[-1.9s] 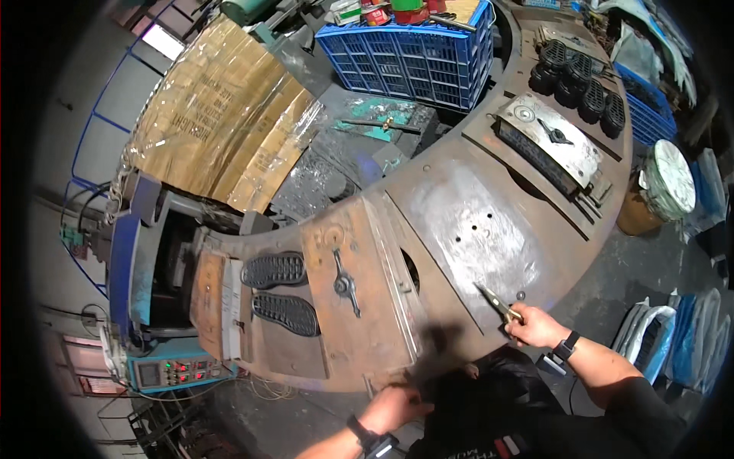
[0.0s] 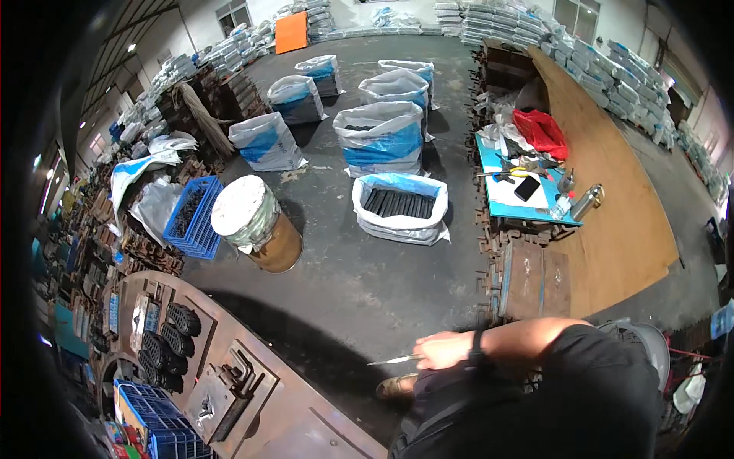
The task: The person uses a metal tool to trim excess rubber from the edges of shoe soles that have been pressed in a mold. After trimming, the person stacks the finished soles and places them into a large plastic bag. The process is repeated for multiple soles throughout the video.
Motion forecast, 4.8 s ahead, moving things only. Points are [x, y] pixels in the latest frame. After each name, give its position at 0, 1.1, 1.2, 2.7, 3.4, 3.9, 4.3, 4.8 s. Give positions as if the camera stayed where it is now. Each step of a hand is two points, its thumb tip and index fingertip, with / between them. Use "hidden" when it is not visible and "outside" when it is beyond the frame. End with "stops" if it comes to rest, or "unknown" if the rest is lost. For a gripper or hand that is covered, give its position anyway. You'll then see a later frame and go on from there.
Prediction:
metal pliers: [399, 360] outside outside outside outside outside outside outside
right hand: [420, 369]/[422, 360] outside outside outside outside/[368, 447] outside outside outside

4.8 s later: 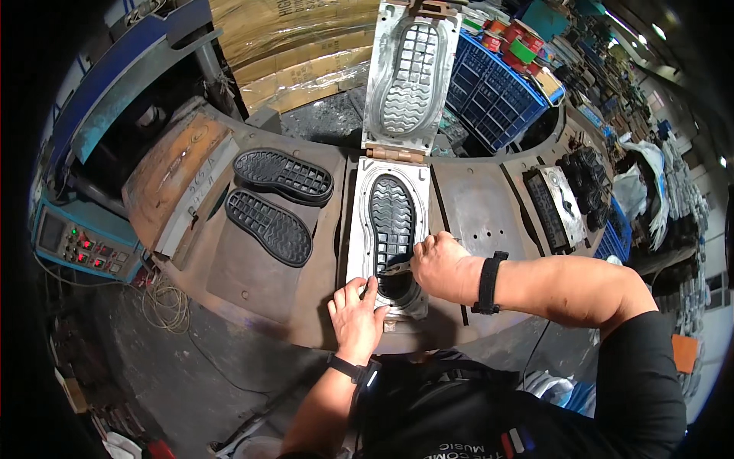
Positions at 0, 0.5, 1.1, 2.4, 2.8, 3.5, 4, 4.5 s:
metal pliers: [399, 269] [410, 279] [550, 297] hidden hidden hidden hidden [548, 359]
hinged metal mold lid: [411, 78] [411, 78] [411, 78] [411, 78] [411, 78] [408, 76] [408, 53] [415, 93]
black rubber shoe sole: [392, 235] [392, 235] [522, 273] [261, 217] [273, 220] hidden hidden hidden
left hand: [385, 310]/[374, 280] [393, 304]/[376, 280] [544, 274]/[515, 248] [266, 229]/[259, 223] [285, 232]/[267, 233] [412, 3]/outside [436, 16]/[428, 6] [445, 9]/[425, 11]
right hand: [434, 274]/[426, 260] [442, 295]/[441, 296] [568, 301]/[558, 288] [551, 357]/[550, 351] [549, 347]/[549, 341] [470, 413]/[472, 412] [429, 457]/[430, 458] [541, 369]/[543, 368]

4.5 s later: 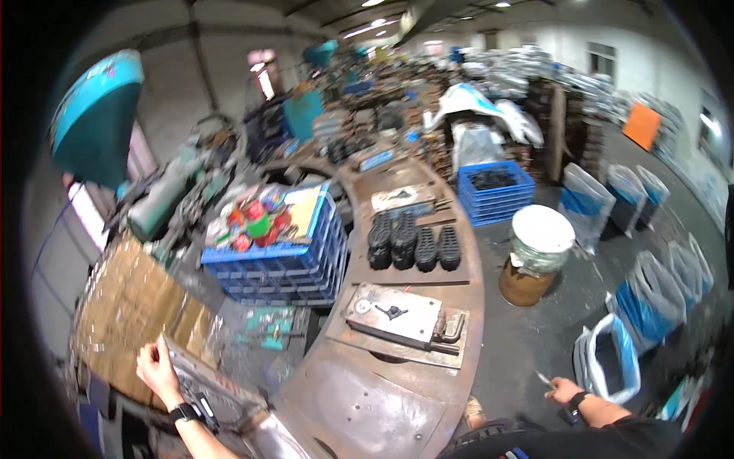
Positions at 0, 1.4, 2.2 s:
metal pliers: [546, 381] [532, 379] [563, 369]
hinged metal mold lid: [212, 392] outside hidden
left hand: [159, 340]/[158, 352] outside [164, 414]/[198, 445]
right hand: [545, 397]/[552, 388] [545, 389]/[542, 387] [566, 384]/[567, 387]

